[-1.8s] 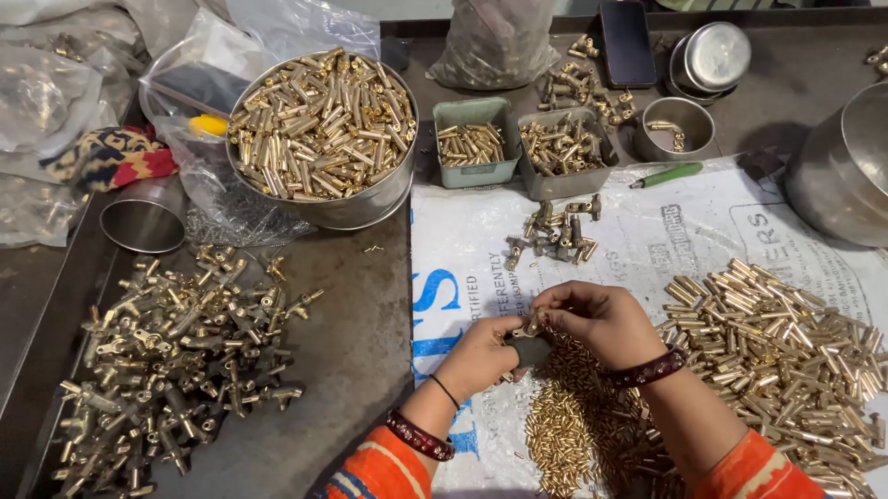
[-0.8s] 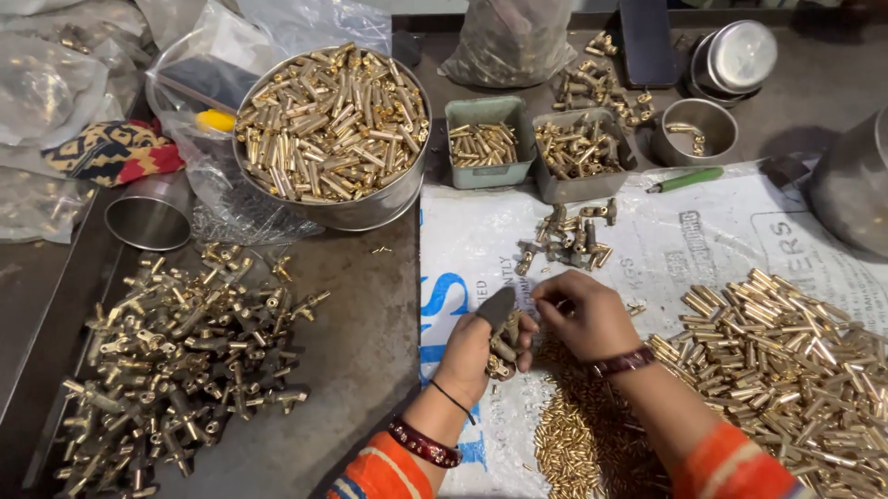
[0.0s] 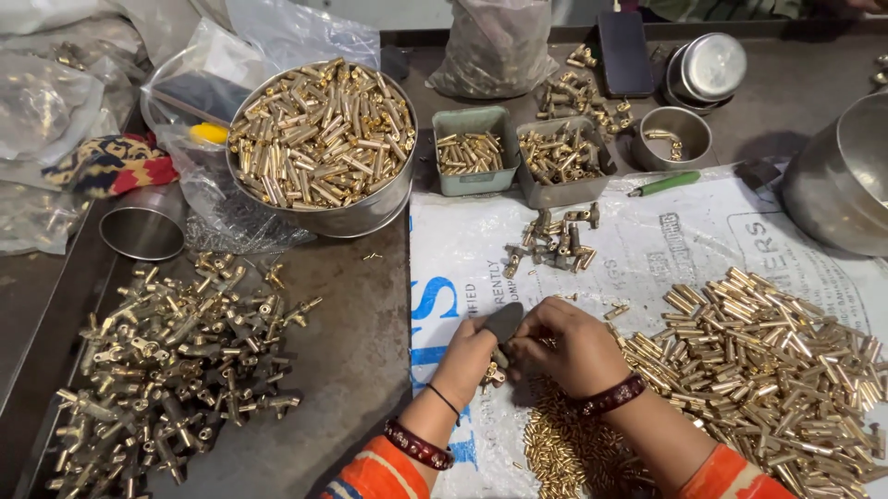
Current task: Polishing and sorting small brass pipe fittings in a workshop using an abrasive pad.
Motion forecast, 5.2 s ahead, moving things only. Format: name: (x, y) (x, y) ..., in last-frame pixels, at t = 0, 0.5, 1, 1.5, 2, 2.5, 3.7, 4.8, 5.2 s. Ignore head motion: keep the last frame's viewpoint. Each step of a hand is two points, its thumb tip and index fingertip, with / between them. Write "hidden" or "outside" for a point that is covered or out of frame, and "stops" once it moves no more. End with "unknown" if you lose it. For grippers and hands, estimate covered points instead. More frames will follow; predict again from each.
handful of brass fittings: (497, 366) (275, 302) hidden hidden hidden hidden hidden hidden hidden
small heap of dark brass fittings: (554, 241) (554, 234) (561, 279) (620, 300) stops
dark fitting with brass plate: hidden hidden hidden hidden (658, 354) (546, 423) (584, 433) (584, 429) (573, 421)
left hand: (506, 317)/(523, 331) (295, 310)/(280, 288) (514, 308)/(508, 268) (549, 355)/(564, 331) (552, 438)/(550, 389) (559, 447)/(573, 421) (599, 453)/(602, 442) (588, 456)/(591, 428) (599, 443)/(605, 427)
right hand: (524, 343)/(532, 330) (564, 236)/(577, 202) (559, 282)/(564, 267) (696, 341)/(684, 325) (661, 358)/(661, 347) (609, 428)/(617, 414) (609, 434)/(612, 421) (607, 433)/(609, 412) (719, 318)/(704, 307)

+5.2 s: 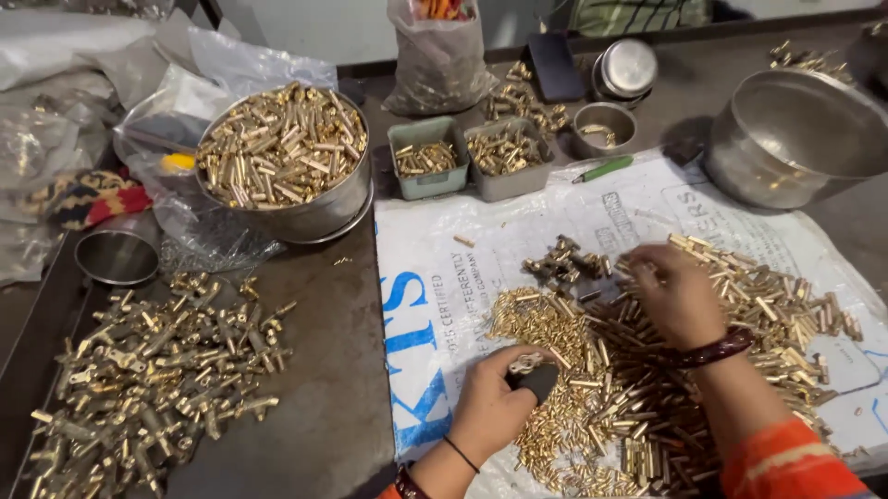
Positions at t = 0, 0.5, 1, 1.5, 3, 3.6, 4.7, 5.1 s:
dark fitting with brass plate: (526, 363) (512, 355) (530, 372) (533, 408) (493, 387) (501, 380) hidden hidden
dark fitting with brass plate: hidden hidden hidden hidden hidden (571, 282) (512, 372) (510, 372)
left hand: (550, 377)/(554, 364) (527, 368)/(534, 347) (549, 388)/(544, 365) (544, 392)/(553, 395) (490, 338)/(509, 361) (500, 354)/(507, 370) (522, 385)/(527, 358) (526, 383)/(529, 356)
right hand: (638, 257)/(627, 253) (588, 302)/(590, 287) (564, 354)/(554, 344) (546, 383)/(535, 365) (512, 371)/(513, 357) (565, 282)/(578, 274) (545, 356)/(532, 339) (541, 370)/(529, 358)

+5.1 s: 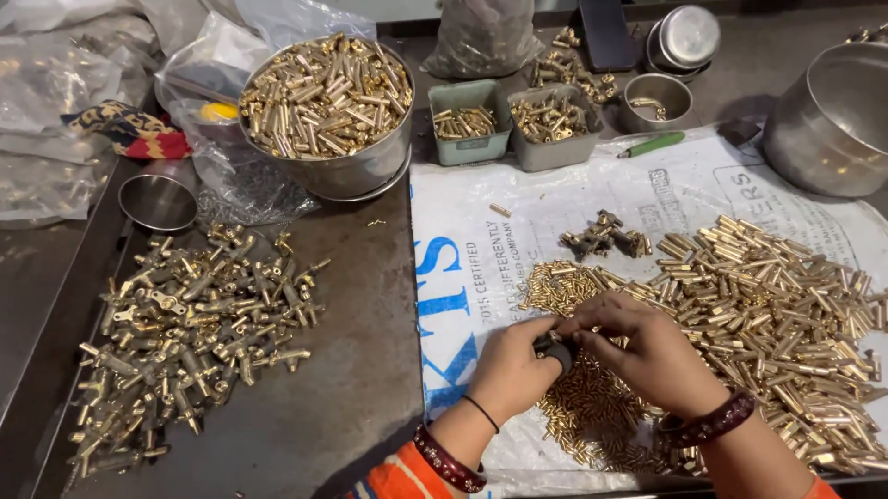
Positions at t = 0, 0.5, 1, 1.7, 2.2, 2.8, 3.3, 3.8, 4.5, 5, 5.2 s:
dark fitting with brass plate: (545, 342) (540, 320) (545, 322) (548, 337) (554, 360) (533, 334) (549, 346) (575, 365) (552, 374) (576, 430) (564, 406)
left hand: (561, 354)/(565, 328) (560, 337)/(562, 314) (558, 338)/(550, 319) (562, 358)/(567, 338) (560, 334)/(572, 353) (523, 302)/(545, 326) (570, 362)/(567, 348) (592, 399)/(593, 385) (564, 339)/(573, 371) (617, 401)/(608, 440) (596, 360)/(600, 402)
right hand: (579, 342)/(566, 330) (571, 274)/(566, 259) (578, 298)/(567, 286) (563, 325)/(575, 316) (569, 348)/(556, 325) (574, 290)/(553, 289) (586, 329)/(576, 321) (591, 351)/(580, 345) (594, 333)/(575, 314) (525, 309)/(524, 299) (530, 301)/(535, 290)

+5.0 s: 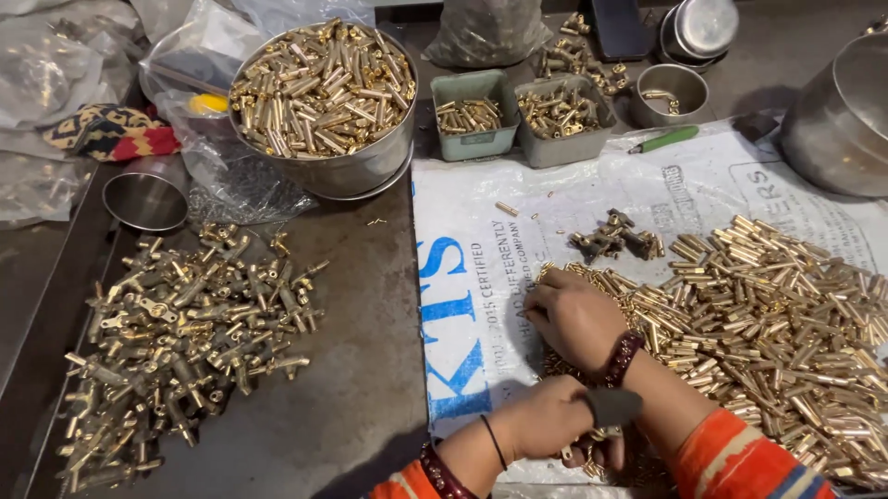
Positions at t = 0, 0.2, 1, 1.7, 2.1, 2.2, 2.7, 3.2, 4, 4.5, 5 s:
dark fitting with brass plate: (588, 444) (576, 419) (544, 366) (533, 359) (537, 358) (544, 366) (544, 368) (538, 362) (508, 336) (518, 338) (524, 348)
left hand: (630, 415)/(621, 454) (610, 372)/(613, 415) (549, 315)/(562, 365) (519, 320)/(535, 334) (533, 308)/(551, 342) (543, 313)/(569, 339) (541, 314)/(570, 350) (540, 323)/(550, 355) (493, 300)/(522, 333) (503, 294)/(529, 324) (508, 316)/(522, 331)
right hand: (533, 315)/(532, 306) (538, 307)/(543, 296) (525, 290)/(529, 283) (554, 358)/(553, 343) (571, 349)/(559, 324) (565, 344)/(548, 328) (561, 347)/(554, 342) (572, 335)/(557, 322) (548, 342)/(542, 329) (553, 333)/(550, 316) (544, 350)/(546, 335)

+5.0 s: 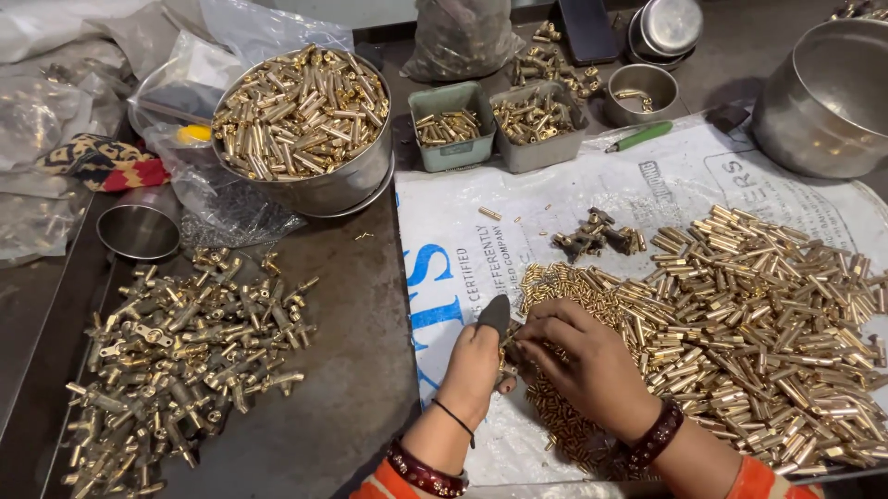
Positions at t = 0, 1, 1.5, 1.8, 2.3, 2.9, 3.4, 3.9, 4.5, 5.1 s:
dark fitting with brass plate: hidden (498, 320) (472, 310) (519, 330) (532, 352) (534, 349) (489, 312) (496, 318) (537, 349) (484, 336)
left hand: (493, 318)/(509, 332) (524, 327)/(504, 292) (500, 311)/(488, 284) (532, 346)/(540, 329) (547, 364)/(540, 344) (546, 365)/(547, 337) (504, 328)/(516, 308) (512, 332)/(524, 315) (551, 368)/(545, 347) (483, 301)/(510, 319)
right hand: (526, 349)/(527, 335) (556, 282)/(551, 260) (534, 309)/(528, 298) (571, 313)/(573, 287) (550, 342)/(541, 328) (558, 345)/(551, 331) (592, 339)/(598, 317) (627, 302)/(629, 288) (568, 328)/(555, 321) (546, 298)/(537, 286)

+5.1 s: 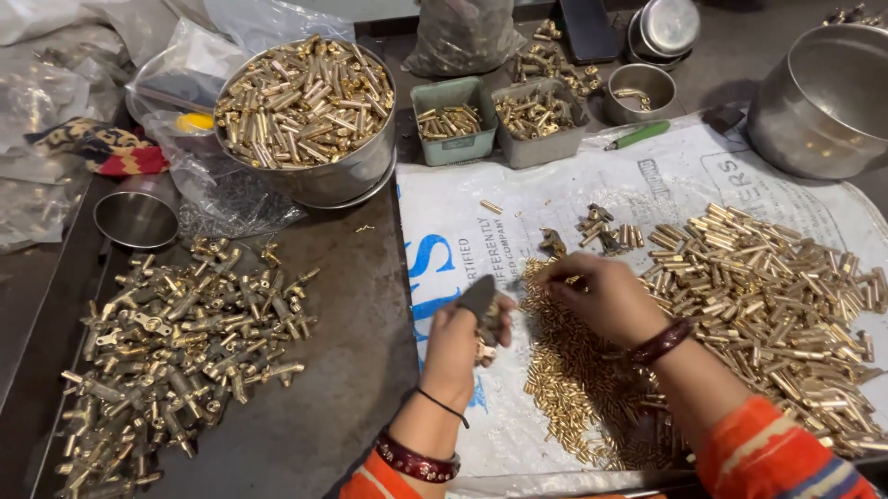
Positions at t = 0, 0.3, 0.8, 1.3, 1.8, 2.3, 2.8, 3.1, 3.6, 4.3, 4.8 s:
dark fitting with brass plate: (488, 327) (485, 317) (497, 331) (502, 339) hidden hidden hidden hidden hidden hidden hidden
dark fitting with brass plate: (552, 243) (552, 243) (552, 243) (552, 243) (562, 240) (491, 296) (509, 310) (517, 327) (504, 320) (504, 300) (525, 321)
brass pin: (490, 207) (490, 207) (490, 207) (490, 207) (490, 207) (490, 207) (490, 207) (490, 207) (490, 207) (487, 218) (532, 304)
left hand: (488, 292)/(514, 310) (469, 276)/(505, 306) (490, 288)/(509, 319) (495, 306)/(515, 319) (535, 324)/(530, 323) (507, 314)/(515, 287) (517, 325)/(518, 294) (532, 338)/(526, 309) (525, 334)/(521, 309) (522, 316)/(520, 302) (538, 337)/(532, 312)
right hand: (549, 291)/(540, 279) (527, 306)/(527, 297) (523, 316)/(519, 302) (519, 324)/(522, 313) (567, 248)/(563, 234) (530, 283)/(526, 273) (540, 286)/(534, 275) (538, 313)/(537, 300) (531, 311)/(535, 300) (497, 231)/(487, 223) (550, 296)/(538, 280)

